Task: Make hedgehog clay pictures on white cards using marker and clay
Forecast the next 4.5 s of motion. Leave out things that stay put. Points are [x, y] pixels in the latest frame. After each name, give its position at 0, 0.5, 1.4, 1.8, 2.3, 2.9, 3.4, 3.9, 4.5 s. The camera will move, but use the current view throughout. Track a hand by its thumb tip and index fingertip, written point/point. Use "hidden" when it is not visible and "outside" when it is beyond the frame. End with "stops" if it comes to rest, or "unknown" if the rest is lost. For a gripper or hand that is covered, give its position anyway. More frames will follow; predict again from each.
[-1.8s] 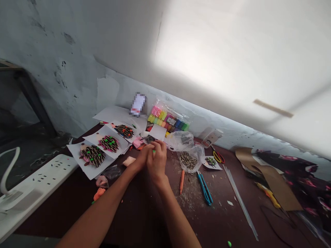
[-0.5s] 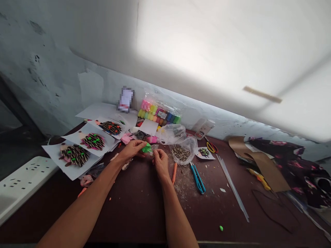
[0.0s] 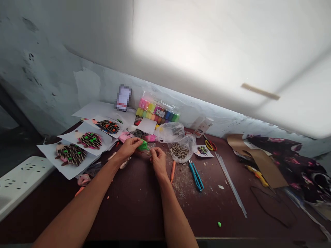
green clay in clear plastic wrapper: [144, 146] [145, 146] [144, 148] [143, 148] [143, 148] [143, 149] [144, 150] [154, 142] [132, 130]
left hand: [147, 141]/[144, 143] [148, 141]/[146, 143] [149, 142]/[146, 144] [149, 143]/[146, 144] [147, 143]/[146, 142] [149, 142]/[145, 143] [148, 145]/[147, 144] [142, 139]/[141, 140] [137, 146]/[140, 144]
right hand: [152, 149]/[151, 152] [150, 149]/[150, 153] [151, 149]/[151, 151] [154, 147]/[151, 153] [151, 148]/[149, 150] [152, 147]/[149, 149] [153, 148]/[151, 150] [158, 147]/[157, 149] [139, 132]/[139, 134]

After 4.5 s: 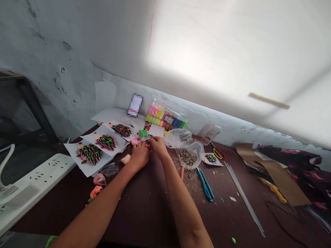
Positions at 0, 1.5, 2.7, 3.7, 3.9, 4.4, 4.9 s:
white card: [156, 131] [155, 162] [153, 176] stops
orange marker: [182, 174] hidden hidden [161, 168] [158, 163] [155, 167] [154, 167]
left hand: [147, 151]/[149, 149] [154, 149]/[152, 147] [141, 159]/[144, 159] [142, 160]/[145, 161] stops
right hand: [149, 137]/[149, 139] [171, 163]/[167, 161] [178, 163]/[175, 160] [162, 166]/[162, 165] [158, 162]/[155, 162] [150, 165]/[149, 168] [149, 165]/[148, 167]

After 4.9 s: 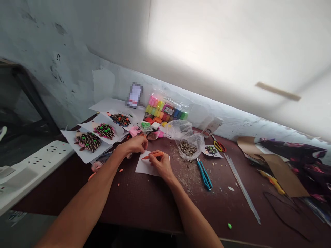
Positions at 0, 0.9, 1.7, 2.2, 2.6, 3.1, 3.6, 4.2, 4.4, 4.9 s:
orange marker: [153, 156] [152, 156] [152, 156] [157, 156] [157, 156] [158, 156] [161, 156] [161, 156] [162, 157] [168, 158]
right hand: [148, 154]/[147, 157] [149, 155]/[145, 157] [148, 155]/[145, 157] [153, 155]/[151, 157] [154, 155]/[152, 157] [155, 155]/[153, 157] [158, 155]/[155, 157] [158, 155]/[156, 157] [160, 155]/[158, 158] [164, 156]/[162, 158]

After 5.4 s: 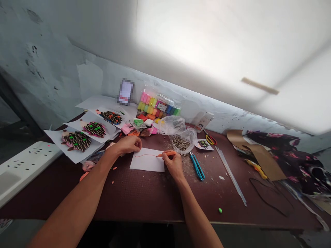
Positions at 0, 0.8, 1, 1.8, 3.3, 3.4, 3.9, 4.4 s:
orange marker: [166, 154] [168, 158] [168, 157] [168, 159] [146, 156] stops
right hand: [163, 153]/[160, 155] [165, 157]/[161, 158] [166, 157]/[161, 159] [166, 159]/[162, 161] [141, 155]/[138, 156] stops

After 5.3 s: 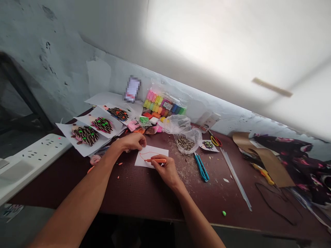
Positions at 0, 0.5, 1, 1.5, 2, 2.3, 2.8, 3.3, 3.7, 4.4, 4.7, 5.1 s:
orange marker: [156, 161] [160, 163] [168, 164] [172, 163] [174, 162] [175, 160] [161, 164] [161, 164] [165, 163] [169, 163] [171, 163] [176, 157]
right hand: [151, 160]/[149, 161] [156, 162]/[153, 163] [163, 163]/[160, 166] [168, 162]/[165, 164] [169, 161]/[166, 162] [172, 158]/[169, 161] [156, 163]/[153, 165] [156, 163]/[154, 165] [161, 162]/[158, 166] [165, 161]/[162, 165] [167, 163]/[165, 167] [172, 155]/[175, 164]

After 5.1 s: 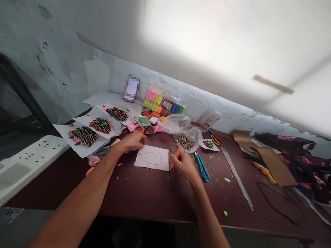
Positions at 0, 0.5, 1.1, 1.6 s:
orange marker: [176, 157] [173, 156] [172, 154] [161, 156]
right hand: [171, 155]/[175, 164] [168, 153]/[171, 161] [168, 152]/[167, 159] [156, 153]/[154, 156]

